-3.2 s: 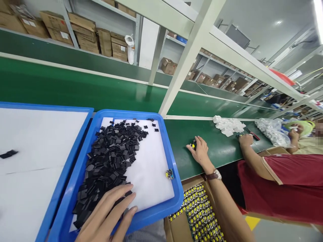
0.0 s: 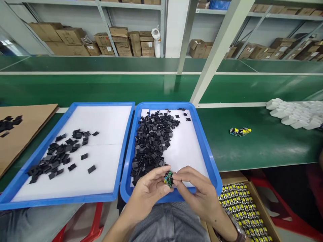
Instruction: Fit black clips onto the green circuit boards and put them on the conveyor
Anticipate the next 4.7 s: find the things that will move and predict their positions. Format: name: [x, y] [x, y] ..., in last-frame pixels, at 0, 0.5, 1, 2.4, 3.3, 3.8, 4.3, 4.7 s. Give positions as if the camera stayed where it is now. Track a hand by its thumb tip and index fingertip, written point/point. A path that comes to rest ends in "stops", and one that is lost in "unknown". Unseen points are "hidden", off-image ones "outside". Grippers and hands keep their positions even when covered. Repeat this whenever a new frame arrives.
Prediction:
green circuit board with yellow transformer: [169, 179] [169, 181] [170, 180] [170, 183] [171, 182] [170, 184] [177, 192] [180, 191]
black plastic clip: [172, 179] [174, 182] [174, 180] [173, 183] [176, 184] [174, 182] [179, 186] [177, 188]
left hand: [170, 187]/[170, 169] [171, 186]/[172, 173] [174, 184]/[176, 172] [172, 189]/[174, 175] [172, 189]/[175, 175] [171, 189]/[175, 176] [173, 194]/[180, 179] [171, 194]/[178, 180]
right hand: [178, 183]/[171, 178] [179, 183]/[173, 185] [178, 180]/[174, 183] [175, 182]/[174, 185] [177, 183]/[175, 180] [178, 184]/[172, 180] [179, 184]/[179, 185] [178, 188]/[177, 187]

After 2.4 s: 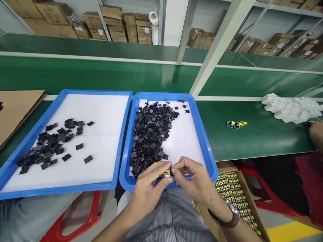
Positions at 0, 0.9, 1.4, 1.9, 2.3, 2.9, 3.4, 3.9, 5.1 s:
green circuit board with yellow transformer: [168, 172] [170, 171] [169, 170] [173, 177] [171, 179] [171, 179] [171, 180] [169, 176] [169, 177]
black plastic clip: [172, 171] [175, 172] [173, 170] [178, 174] [176, 176] hidden hidden [173, 175] [174, 176]
left hand: [171, 177]/[173, 164] [171, 177]/[174, 164] [170, 177]/[174, 164] [171, 181]/[179, 168] [170, 182]/[177, 168] [170, 182]/[177, 168] [168, 180]/[177, 169] [171, 181]/[174, 165] [169, 182]/[176, 169]
right hand: [173, 170]/[173, 173] [176, 171]/[174, 168] [177, 172]/[171, 168] [178, 172]/[178, 173] [177, 176]/[176, 175] stops

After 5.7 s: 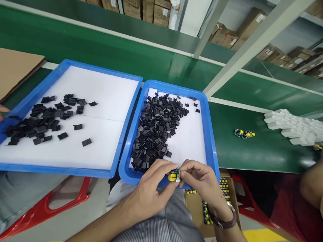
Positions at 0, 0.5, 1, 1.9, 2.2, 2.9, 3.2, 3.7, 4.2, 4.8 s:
left hand: [172, 181]/[182, 168] [174, 184]/[183, 174] [176, 185]/[182, 171] [174, 181]/[180, 170] [174, 183]/[180, 171] [172, 182]/[179, 169] [172, 182]/[181, 169] [170, 182]/[179, 169] [171, 181]/[178, 168] [171, 181]/[178, 167]

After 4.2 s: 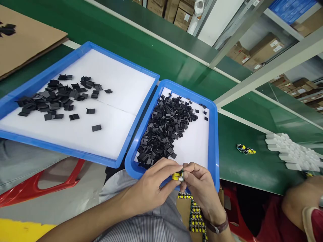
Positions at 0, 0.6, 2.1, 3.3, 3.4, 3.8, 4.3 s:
black plastic clip: hidden [184, 174] hidden [181, 170] stops
left hand: [176, 180]/[187, 170] [176, 181]/[186, 169] [175, 179]/[186, 170] [174, 177]/[179, 165] [173, 176]/[179, 164] stops
right hand: [184, 174]/[185, 174] [184, 173]/[183, 175] [185, 177]/[185, 176] [179, 180]/[183, 166] [178, 180]/[182, 166] [177, 178]/[180, 166] [177, 178]/[180, 168]

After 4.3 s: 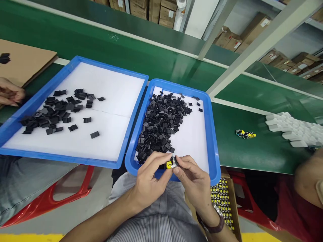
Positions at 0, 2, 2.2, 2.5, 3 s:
green circuit board with yellow transformer: [171, 163] [242, 134] [241, 135] stops
black plastic clip: [200, 110] [200, 110] [200, 110] [198, 108] [178, 138]
right hand: [175, 171]/[175, 160] [230, 129]/[239, 126] [229, 122]/[233, 116] [198, 108]/[196, 109] [183, 132]/[178, 129]

